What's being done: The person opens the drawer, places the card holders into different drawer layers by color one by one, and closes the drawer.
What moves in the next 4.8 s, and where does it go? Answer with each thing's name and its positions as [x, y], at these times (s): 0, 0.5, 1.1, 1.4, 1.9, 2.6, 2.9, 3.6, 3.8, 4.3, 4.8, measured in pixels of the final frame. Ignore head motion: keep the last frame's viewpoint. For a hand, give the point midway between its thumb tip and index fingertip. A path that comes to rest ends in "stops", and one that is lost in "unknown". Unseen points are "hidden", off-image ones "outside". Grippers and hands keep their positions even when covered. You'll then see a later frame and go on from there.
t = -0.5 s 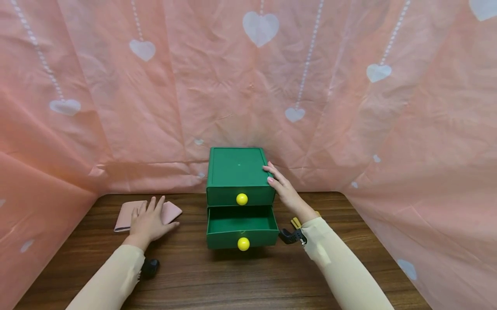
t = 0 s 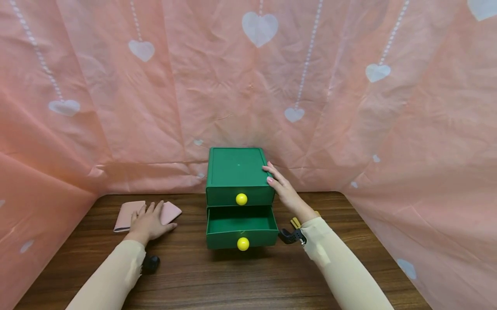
light pink card holder: [169, 213] [169, 214] [170, 220] [171, 222] [171, 226] [172, 230] [174, 230] [177, 228] [177, 226] [181, 223] [188, 217]
left hand: [175, 212] [173, 215] [174, 220] [175, 223] [175, 227] [176, 231] [178, 230] [183, 228] [184, 226] [188, 223] [196, 217]

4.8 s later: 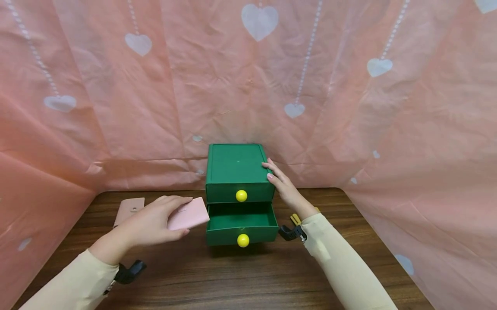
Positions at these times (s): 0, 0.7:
light pink card holder: [187, 214] [204, 214]
left hand: [196, 214] [211, 213]

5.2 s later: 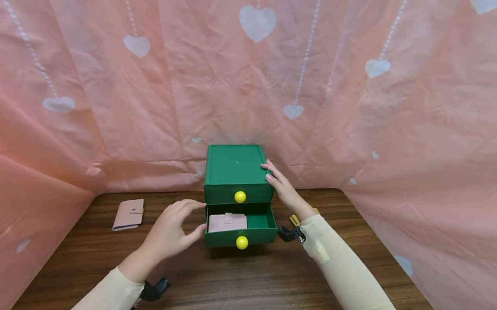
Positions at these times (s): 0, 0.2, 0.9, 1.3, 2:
left hand: [210, 216] [201, 214] [162, 210] [146, 208] [132, 208]

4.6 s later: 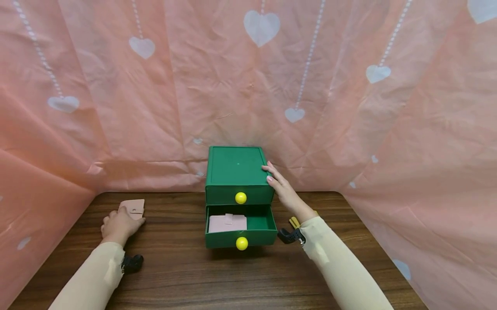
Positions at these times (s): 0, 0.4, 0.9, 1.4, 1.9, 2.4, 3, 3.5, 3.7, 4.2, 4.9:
peach card holder with snap: [132, 210] [134, 211] [134, 215] [136, 215] [139, 217] [140, 217] [146, 213] [152, 209] [155, 208] [161, 204] [176, 206]
left hand: [138, 214] [139, 216] [138, 218] [138, 217] [140, 218] [141, 218] [149, 213] [155, 208] [158, 207] [164, 206] [177, 207]

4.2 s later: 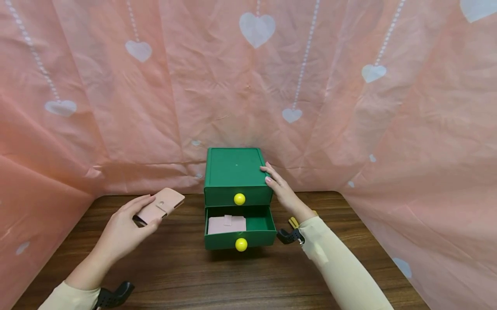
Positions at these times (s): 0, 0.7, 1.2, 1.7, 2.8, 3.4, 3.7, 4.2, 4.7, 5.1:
peach card holder with snap: [160, 207] [175, 208] [191, 211] [197, 215] [212, 220] [223, 220] [227, 219] [232, 220] stops
left hand: [163, 208] [176, 209] [191, 213] [198, 218] [214, 220] [225, 218] [228, 218] [234, 219] [240, 220] [233, 218]

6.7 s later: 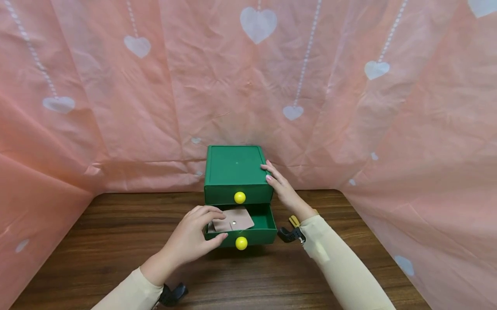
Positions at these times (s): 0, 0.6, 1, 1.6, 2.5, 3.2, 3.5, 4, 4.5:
green drawer with yellow knob: [241, 235] [241, 235] [241, 235] [241, 235] [242, 235] [242, 229] [242, 224] [242, 220] [242, 215]
left hand: [231, 227] [234, 231] [240, 239] [244, 245] [245, 247] [244, 238] [243, 234] [243, 228] [243, 223]

